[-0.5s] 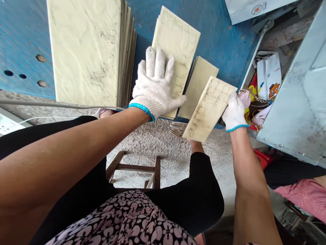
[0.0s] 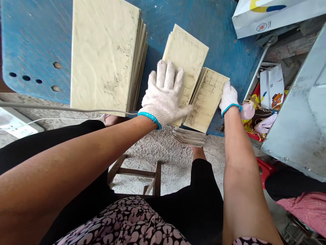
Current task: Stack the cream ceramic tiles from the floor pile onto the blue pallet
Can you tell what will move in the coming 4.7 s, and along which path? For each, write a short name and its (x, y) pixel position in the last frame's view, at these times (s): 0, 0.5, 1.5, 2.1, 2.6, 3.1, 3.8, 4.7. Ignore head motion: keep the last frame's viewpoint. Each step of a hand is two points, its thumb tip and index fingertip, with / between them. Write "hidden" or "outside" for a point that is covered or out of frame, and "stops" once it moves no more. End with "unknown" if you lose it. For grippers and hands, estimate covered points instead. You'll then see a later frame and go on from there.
cream ceramic tile: hidden hidden hidden hidden (187, 148) (185, 148) (213, 120) (206, 100)
right hand: (227, 79)/(220, 87) (214, 86)/(223, 88) (184, 111)/(210, 106) (197, 153)/(195, 150) (197, 156)/(195, 153) (192, 155)/(189, 151) (244, 103)/(228, 103) (227, 73)/(218, 83)

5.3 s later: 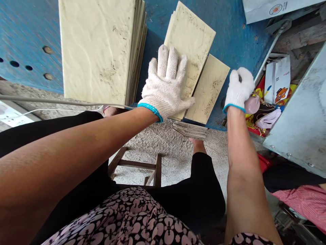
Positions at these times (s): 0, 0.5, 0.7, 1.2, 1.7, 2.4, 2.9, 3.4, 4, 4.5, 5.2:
cream ceramic tile: hidden hidden hidden (188, 141) (188, 137) (200, 138) (206, 111) (210, 90) stops
left hand: (194, 101)/(186, 56) (186, 101)/(184, 55) (183, 101)/(184, 55) (183, 101)/(184, 55) (182, 101)/(184, 54) (190, 101)/(185, 55) (191, 101)/(185, 57) (191, 101)/(185, 56) (191, 102)/(185, 56) (183, 102)/(184, 55) (190, 102)/(185, 54)
right hand: (236, 71)/(235, 72) (204, 144)/(204, 142) (200, 143)/(198, 141) (196, 148)/(199, 151) (196, 146)/(194, 142) (216, 130)/(210, 128) unknown

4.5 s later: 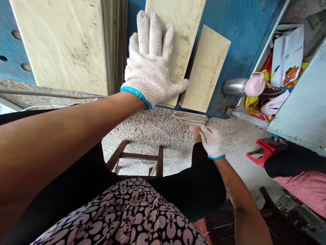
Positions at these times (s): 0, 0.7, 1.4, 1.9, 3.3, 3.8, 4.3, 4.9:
cream ceramic tile: hidden (188, 130) (183, 130) (207, 112) (204, 67) stops
left hand: (176, 87)/(170, 25) (184, 86)/(171, 24) (178, 86)/(171, 25) (184, 85)/(173, 27) (184, 85)/(173, 26) (176, 88)/(170, 25) (176, 87)/(171, 26) (181, 87)/(170, 25)
right hand: (201, 132)/(199, 127) (198, 138)/(196, 133) (192, 133)/(189, 131) (229, 105)/(222, 107) (226, 74)/(222, 78) (202, 131)/(200, 127) (200, 130)/(200, 128) (196, 139)/(196, 135)

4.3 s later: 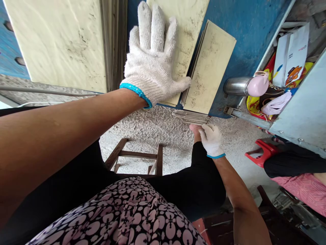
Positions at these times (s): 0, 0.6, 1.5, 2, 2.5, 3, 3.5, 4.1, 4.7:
cream ceramic tile: hidden (187, 129) (182, 130) (213, 109) (212, 72) (211, 70) (211, 67) stops
left hand: (177, 86)/(173, 21) (182, 85)/(173, 20) (185, 86)/(174, 20) (185, 84)/(175, 18) (186, 81)/(176, 18) (184, 84)/(176, 18) (186, 84)/(176, 19) (177, 85)/(173, 19) (185, 83)/(173, 18)
right hand: (201, 129)/(200, 127) (196, 139)/(196, 134) (191, 133)/(187, 132) (234, 98)/(227, 101) (242, 41)/(234, 61) unknown

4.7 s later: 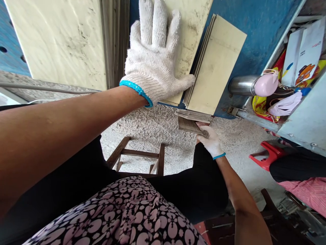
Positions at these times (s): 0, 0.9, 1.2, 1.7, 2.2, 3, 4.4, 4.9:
cream ceramic tile: (192, 127) (187, 127) (208, 120) (219, 72) (219, 69) (216, 66) stops
cream ceramic tile: hidden hidden hidden hidden hidden hidden (187, 129) (171, 122)
right hand: (198, 135)/(200, 130) (196, 129)/(192, 129) (224, 118)/(219, 116) (244, 55)/(241, 66) (241, 50)/(238, 64) (214, 122)/(214, 120) (197, 133)/(192, 129) (183, 126)/(180, 126)

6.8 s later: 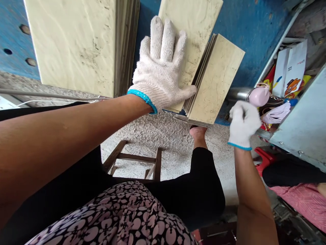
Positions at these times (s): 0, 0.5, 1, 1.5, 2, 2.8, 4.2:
cream ceramic tile: hidden hidden hidden hidden (190, 128) (180, 129) (217, 85)
left hand: (188, 92)/(185, 32) (181, 92)/(181, 33) (181, 92)/(181, 32) (180, 92)/(180, 31) (181, 93)/(180, 32) (181, 92)/(181, 33) (191, 89)/(183, 34)

